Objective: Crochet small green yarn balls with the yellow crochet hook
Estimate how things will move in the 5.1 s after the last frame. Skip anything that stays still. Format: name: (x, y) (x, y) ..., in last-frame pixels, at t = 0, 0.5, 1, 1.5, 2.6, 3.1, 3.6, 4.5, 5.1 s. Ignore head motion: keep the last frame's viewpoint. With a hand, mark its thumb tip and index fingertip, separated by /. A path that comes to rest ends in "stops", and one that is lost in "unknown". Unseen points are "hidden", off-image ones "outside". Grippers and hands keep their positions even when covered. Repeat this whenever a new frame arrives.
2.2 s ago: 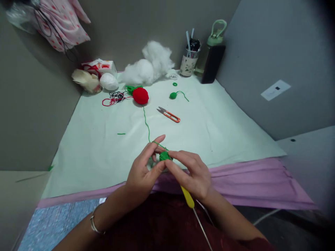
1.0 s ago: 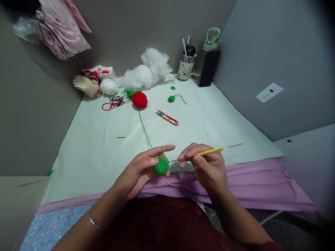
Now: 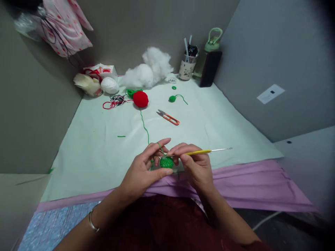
green crocheted ball: (166, 162) (163, 162) (166, 166) (165, 166) (164, 165) (160, 158) (166, 166) (165, 162) (162, 167)
yellow crochet hook: (196, 153) (196, 158) (198, 158) (194, 158) (205, 153) (202, 203) (195, 207) hidden (215, 189)
left hand: (175, 170)/(169, 140) (174, 170)/(165, 133) (171, 170)/(166, 141) (171, 168)/(162, 134) (167, 170)/(165, 139) (167, 161)/(158, 134) (174, 166)/(166, 139) (168, 161)/(165, 140) (170, 173)/(166, 139)
right hand: (179, 155)/(173, 154) (174, 158)/(172, 159) (175, 157)/(172, 159) (174, 160)/(170, 160) (186, 163)/(180, 164) (173, 170)/(164, 171) (171, 175)/(167, 179) unknown

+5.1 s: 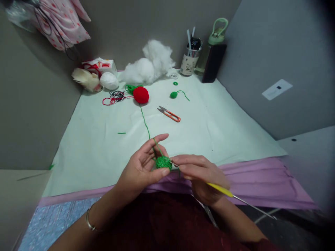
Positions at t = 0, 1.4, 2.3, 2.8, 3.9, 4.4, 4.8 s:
green crocheted ball: (163, 164) (159, 159) (162, 160) (165, 151) (151, 120) (156, 121) (155, 121)
yellow crochet hook: (218, 188) (209, 153) (208, 152) (205, 145) hidden (171, 112) (170, 108)
left hand: (171, 170)/(168, 136) (162, 160)/(159, 150) (161, 158)/(164, 151) (167, 151)/(169, 136) (156, 123)/(156, 118) (157, 122)/(158, 120) (156, 117)/(158, 118)
right hand: (185, 173)/(178, 168) (185, 153)/(182, 152) (186, 152)/(182, 151) (181, 145)/(173, 143) unknown

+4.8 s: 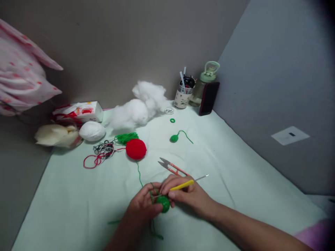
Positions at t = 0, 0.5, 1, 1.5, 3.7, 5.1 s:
green crocheted ball: (163, 204) (166, 239) (170, 230) (166, 206) (172, 210) (173, 210)
yellow crochet hook: (182, 185) (218, 235) (247, 246) (222, 198) hidden (225, 209)
left hand: (164, 204)/(163, 189) outside/(166, 206) (179, 250)/(168, 179) (167, 206)/(168, 175) (177, 219)/(164, 169) (180, 221)/(174, 179)
right hand: (168, 196)/(162, 194) (191, 238)/(178, 237) (203, 231)/(190, 237) (203, 196)/(189, 200) unknown

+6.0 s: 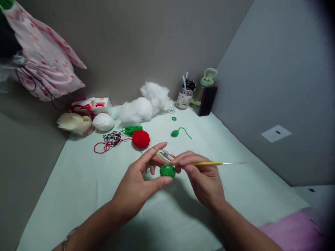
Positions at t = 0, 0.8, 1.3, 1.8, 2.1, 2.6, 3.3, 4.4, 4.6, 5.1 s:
yellow crochet hook: (206, 164) (210, 172) (210, 170) (210, 164) (205, 157) (208, 165) (209, 160) (208, 164) (206, 174) (206, 159)
right hand: (185, 165)/(181, 164) (184, 172)/(175, 175) (184, 170)/(176, 174) (185, 167)/(178, 168) (190, 161)/(183, 163) (187, 164)/(179, 161) (193, 162)/(183, 168) (187, 164)/(179, 165) (182, 170)/(174, 169) (190, 162)/(181, 166)

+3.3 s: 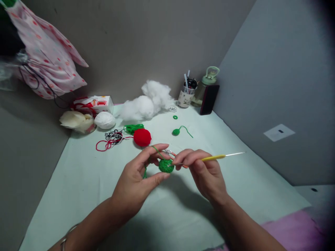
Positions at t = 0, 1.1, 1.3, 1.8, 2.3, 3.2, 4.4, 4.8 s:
green crocheted ball: (166, 165) (171, 172) (170, 172) (168, 172) (165, 172) (161, 171) (174, 176) (171, 174)
yellow crochet hook: (211, 158) (210, 162) (208, 171) (208, 157) (208, 161) (205, 204) hidden (225, 211)
left hand: (170, 173)/(167, 147) (178, 176)/(167, 141) (177, 179)/(167, 141) (174, 176)/(167, 146) (172, 175)/(167, 147) (162, 169)/(164, 146) (178, 179)/(173, 147) (174, 176)/(168, 144)
right hand: (195, 160)/(185, 166) (189, 162)/(181, 163) (183, 168)/(175, 167) (191, 160)/(183, 164) (190, 164)/(182, 170) (172, 179)/(161, 177) unknown

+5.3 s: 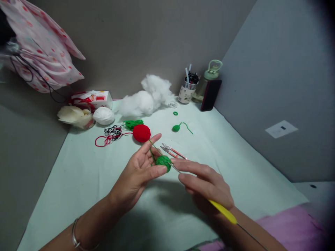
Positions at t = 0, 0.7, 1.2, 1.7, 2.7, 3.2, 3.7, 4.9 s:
green crocheted ball: (163, 164) (163, 171) (161, 173) (169, 169) (167, 165) (167, 166) (168, 166) (163, 165)
yellow crochet hook: (221, 208) (210, 156) (207, 151) (209, 155) (215, 155) (215, 154) (216, 158) (213, 175)
left hand: (169, 166)/(161, 134) (166, 160)/(173, 146) (164, 157)/(176, 149) (174, 171)/(177, 150) (167, 156)/(172, 158) (167, 157)/(172, 159) (168, 158)/(173, 161) (174, 169)/(159, 136)
right hand: (185, 183)/(173, 177) (191, 160)/(184, 162) (194, 153)/(187, 159) (189, 158)/(182, 158) (194, 153)/(186, 154) (195, 153)/(187, 154) (194, 156)/(185, 157) (184, 168)/(177, 168)

